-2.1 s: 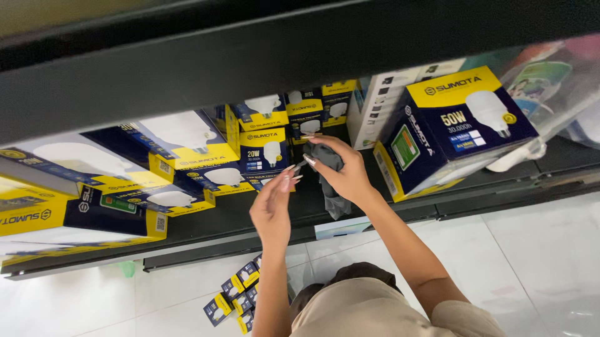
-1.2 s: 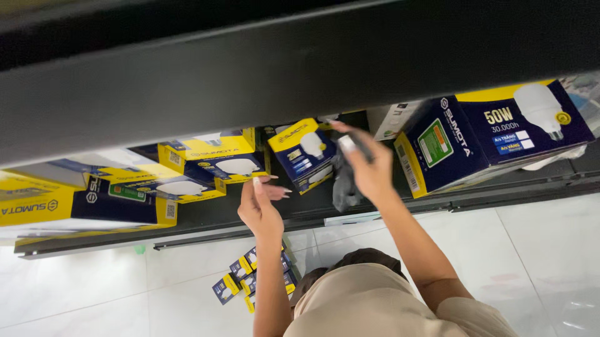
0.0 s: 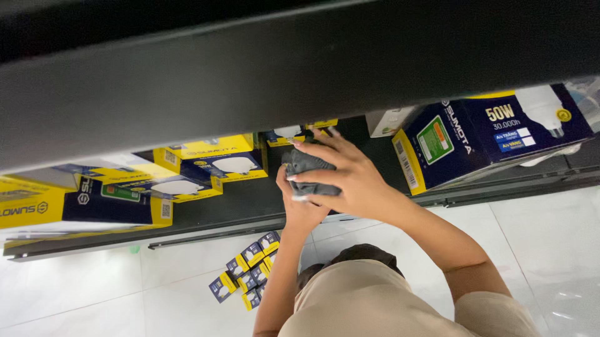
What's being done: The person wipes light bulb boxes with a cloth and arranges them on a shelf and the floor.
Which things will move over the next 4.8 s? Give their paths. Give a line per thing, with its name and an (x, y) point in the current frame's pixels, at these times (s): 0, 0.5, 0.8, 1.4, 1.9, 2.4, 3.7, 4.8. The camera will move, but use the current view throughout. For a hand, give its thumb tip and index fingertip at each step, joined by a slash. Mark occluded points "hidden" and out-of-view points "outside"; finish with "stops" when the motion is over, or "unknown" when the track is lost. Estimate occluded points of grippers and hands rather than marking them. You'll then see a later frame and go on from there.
gray cloth: (309, 172) (309, 187) (312, 163) (332, 175) (314, 184) (365, 160) (332, 201) (312, 203)
navy and yellow 20W bulb box: (306, 178) (308, 167) (302, 178) (312, 186) (309, 191) (322, 183) (309, 184) (320, 161)
left hand: (332, 187)/(290, 162) (334, 201)/(302, 165) (335, 191)/(282, 161) (286, 172)/(272, 159) (287, 178)/(272, 164) (308, 194)/(296, 167) (299, 190)/(283, 176) (307, 184)/(288, 166)
right hand: (304, 201)/(296, 177) (316, 204)/(300, 192) (316, 171)/(304, 150) (330, 184)/(330, 166) (325, 202)/(313, 173) (355, 169)/(367, 142) (330, 218)/(319, 194) (314, 215)/(301, 200)

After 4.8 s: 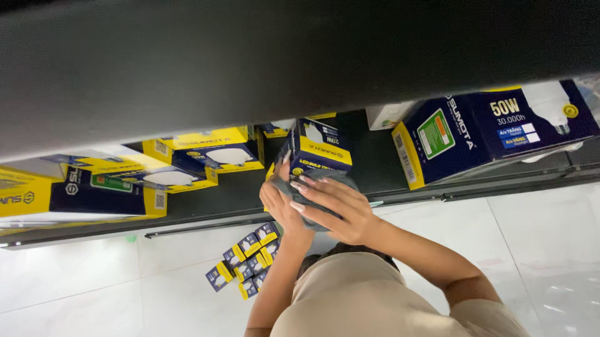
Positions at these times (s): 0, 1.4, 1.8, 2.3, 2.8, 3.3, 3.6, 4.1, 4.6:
gray cloth: (309, 199) (347, 157) (353, 165) (344, 175) (330, 181) (323, 174) (316, 175) (321, 167) (324, 179)
navy and yellow 20W bulb box: (317, 154) (319, 183) (309, 186) (305, 183) (296, 187) (287, 176) (287, 169) (287, 157) (282, 137)
left hand: (303, 178)/(283, 160) (336, 204)/(289, 176) (281, 203)/(288, 174) (270, 175)/(259, 162) (303, 195)/(276, 172) (289, 182)/(276, 174) (277, 181)/(269, 173) (277, 181)/(269, 175) (282, 224)/(278, 215)
right hand: (311, 211)/(298, 197) (352, 159)/(355, 138) (357, 150)/(356, 142) (332, 190)/(342, 157) (327, 184)/(336, 163) (328, 177)/(331, 160) (318, 175)/(324, 159) (320, 173)/(325, 153) (322, 182)/(331, 163)

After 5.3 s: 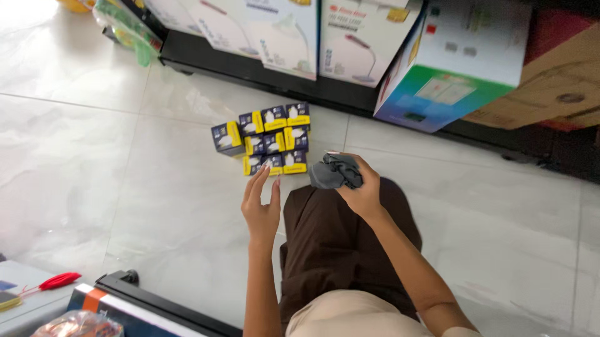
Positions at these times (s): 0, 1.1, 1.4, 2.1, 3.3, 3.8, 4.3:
gray cloth: (336, 172) (301, 188) (302, 186) (445, 206) outside outside hidden
navy and yellow 15W bulb box: (294, 162) (294, 162) (293, 164) (477, 141) outside hidden hidden
left hand: (277, 181)/(269, 168) (291, 190)/(280, 174) (292, 193)/(283, 171) (390, 187)/(380, 141) (530, 95)/(525, 11) outside outside
right hand: (329, 177)/(334, 156) (299, 192)/(301, 180) (300, 190)/(302, 173) (425, 210)/(453, 185) outside outside outside

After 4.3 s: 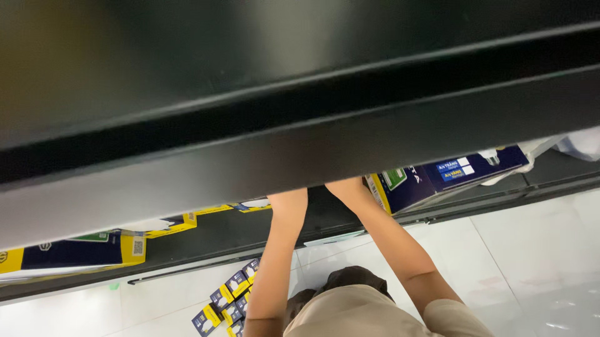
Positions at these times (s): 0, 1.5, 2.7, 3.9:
gray cloth: hidden (299, 213) (240, 329) outside
small navy and yellow 10W bulb box: (244, 308) (244, 308) (244, 308) (245, 328)
left hand: (299, 167)/(292, 165) (281, 232)/(271, 213) outside outside/(234, 333)
right hand: (316, 161)/(322, 158) (301, 220)/(299, 198) (245, 331)/(237, 319) outside/(242, 316)

